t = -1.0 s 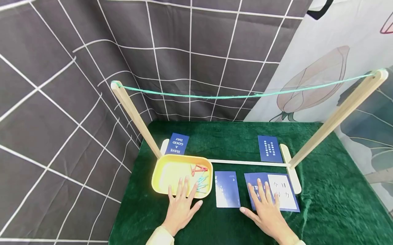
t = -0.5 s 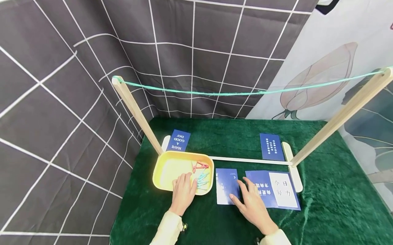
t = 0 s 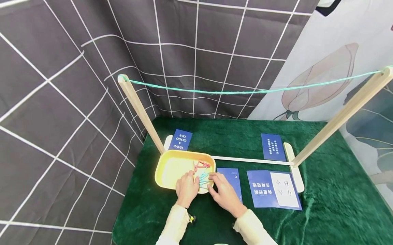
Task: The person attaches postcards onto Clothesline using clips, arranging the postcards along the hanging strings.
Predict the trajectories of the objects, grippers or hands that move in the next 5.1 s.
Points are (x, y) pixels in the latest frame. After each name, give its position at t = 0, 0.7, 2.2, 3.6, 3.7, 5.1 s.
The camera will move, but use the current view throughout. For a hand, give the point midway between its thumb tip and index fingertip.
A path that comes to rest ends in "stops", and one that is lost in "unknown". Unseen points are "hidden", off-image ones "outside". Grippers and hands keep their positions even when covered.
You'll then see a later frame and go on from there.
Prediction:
left hand: (199, 177) (194, 173) (195, 175) (195, 173) (193, 170) (196, 182)
right hand: (211, 184) (197, 171) (195, 174) (199, 175) (198, 173) (205, 166)

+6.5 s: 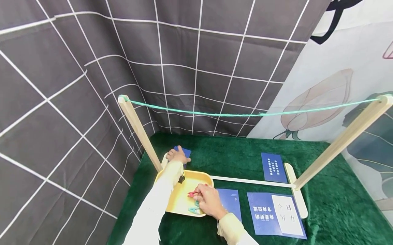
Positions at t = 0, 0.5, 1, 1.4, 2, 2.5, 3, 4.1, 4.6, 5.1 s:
blue "HAVE A GOOD DAY" postcard: (183, 153) (186, 156) (189, 155) (178, 152) (167, 163) (155, 149) (150, 140) (150, 133) stops
red clothespin: (193, 194) (193, 195) (193, 194) (193, 194) (193, 176) (180, 151) (166, 129) (160, 110) (159, 112) (155, 111)
left hand: (187, 154) (189, 157) (190, 150) (179, 146) (171, 155) (161, 142) (158, 131) (162, 123) (162, 125) (161, 127)
right hand: (198, 198) (197, 199) (197, 198) (198, 196) (198, 180) (188, 156) (172, 129) (164, 108) (162, 111) (147, 104)

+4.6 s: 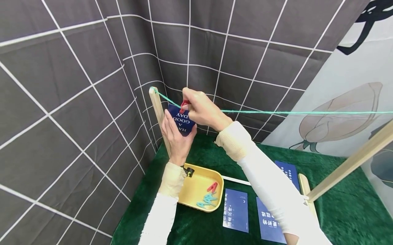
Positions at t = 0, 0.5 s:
right hand: (187, 105) (176, 97)

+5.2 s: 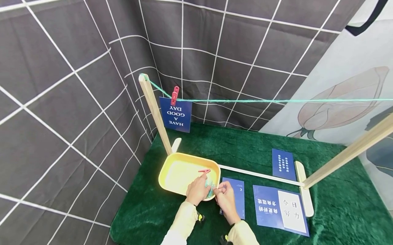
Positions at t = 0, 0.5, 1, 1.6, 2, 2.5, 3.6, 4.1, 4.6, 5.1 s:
blue postcard with crescent logo and Chinese text: (236, 197) (236, 197) (236, 197) (232, 195) (232, 195) (231, 195) (233, 187) (230, 180) (225, 172) (221, 164)
light blue clothespin: (207, 183) (204, 179) (202, 175) (204, 178) (203, 178) (203, 179) (203, 179) (203, 177) (202, 170) (199, 164)
left hand: (211, 184) (211, 178) (207, 172) (206, 174) (206, 176) (207, 177) (206, 177) (206, 174) (203, 168) (201, 162)
right hand: (219, 190) (229, 192) (237, 194) (235, 201) (231, 201) (232, 197) (237, 189) (235, 182) (230, 174) (226, 166)

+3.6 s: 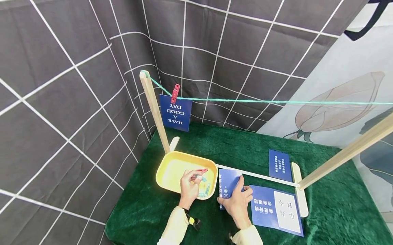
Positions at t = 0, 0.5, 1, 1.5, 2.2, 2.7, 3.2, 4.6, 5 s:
blue postcard with crescent logo and Chinese text: (230, 186) (228, 179) (223, 171) (220, 163) (220, 154) (220, 149) (217, 141) (213, 125) (211, 120)
light blue clothespin: (201, 178) (201, 176) (200, 169) (198, 163) (194, 148) (193, 128) (193, 112) (204, 99) (204, 102)
left hand: (204, 176) (204, 173) (202, 166) (200, 160) (194, 146) (193, 125) (191, 111) (200, 96) (202, 97)
right hand: (234, 188) (233, 182) (227, 173) (224, 166) (225, 156) (225, 152) (222, 143) (217, 128) (214, 123)

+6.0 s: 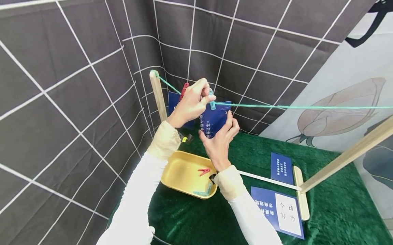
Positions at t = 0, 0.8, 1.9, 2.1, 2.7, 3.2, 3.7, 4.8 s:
light blue clothespin: (200, 193) (200, 193) (200, 193) (200, 193) hidden hidden hidden (203, 178)
left hand: (213, 96) (208, 84) (196, 131) (198, 145) (210, 181) (207, 189) (206, 188) (209, 176)
right hand: (217, 121) (226, 128) (224, 152) (222, 160) (222, 177) (221, 178) (218, 180) (218, 181)

